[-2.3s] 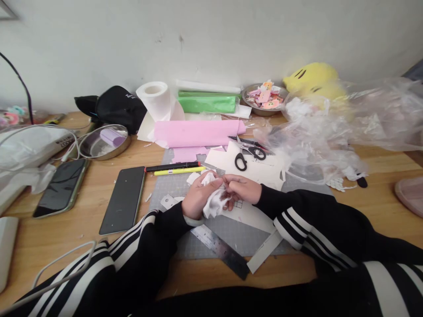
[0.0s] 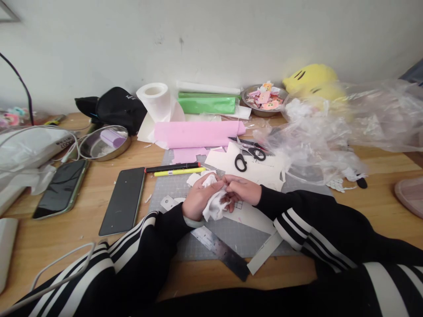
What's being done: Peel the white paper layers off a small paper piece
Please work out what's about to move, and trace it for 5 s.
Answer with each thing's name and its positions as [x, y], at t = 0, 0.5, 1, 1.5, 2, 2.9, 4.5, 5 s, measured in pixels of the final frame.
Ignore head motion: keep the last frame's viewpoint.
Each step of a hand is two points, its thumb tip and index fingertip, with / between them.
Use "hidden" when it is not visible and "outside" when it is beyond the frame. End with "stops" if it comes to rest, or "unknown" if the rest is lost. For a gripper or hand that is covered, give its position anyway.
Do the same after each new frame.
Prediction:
left hand: [228, 182]/[219, 185] [224, 178]/[218, 182] [222, 177]/[216, 181] [227, 183]/[221, 185] [225, 180]/[219, 183] [219, 174]/[214, 181] [225, 178]/[217, 182] [228, 184]/[223, 188]

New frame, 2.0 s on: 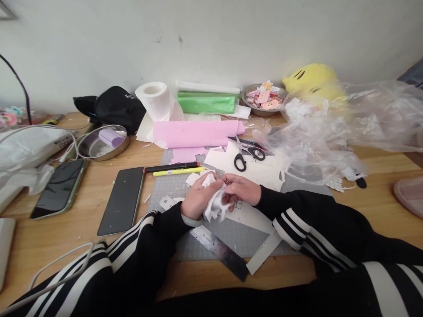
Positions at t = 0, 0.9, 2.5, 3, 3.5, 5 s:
crumpled white tissue: [215, 202] [208, 196] [212, 200] [216, 203] [214, 202] [208, 197]
left hand: [224, 179]/[218, 183] [218, 173]/[213, 180] [224, 177]/[216, 182] [227, 183]/[222, 187] [223, 179]/[217, 182] [220, 175]/[215, 181]

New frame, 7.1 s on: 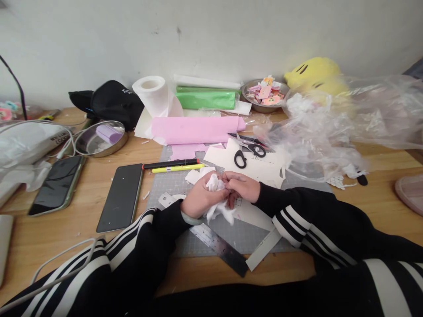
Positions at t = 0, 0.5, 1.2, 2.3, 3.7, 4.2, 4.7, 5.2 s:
crumpled white tissue: [217, 200] [212, 200] [215, 200] [211, 196] [215, 202] [208, 196] [217, 201] [213, 201]
left hand: [236, 192]/[224, 184] [227, 187]/[218, 180] [230, 188]/[221, 181] [223, 184]/[215, 176] [229, 189]/[219, 185] [221, 184]/[214, 179] [231, 190]/[221, 184] [228, 189]/[220, 183]

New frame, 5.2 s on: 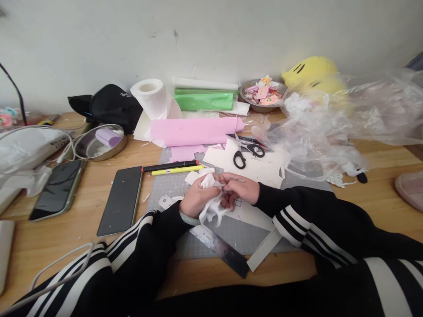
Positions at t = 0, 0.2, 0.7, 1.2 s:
left hand: [227, 190]/[219, 184] [225, 189]/[218, 184] [219, 182]/[210, 177] [231, 195]/[223, 185]

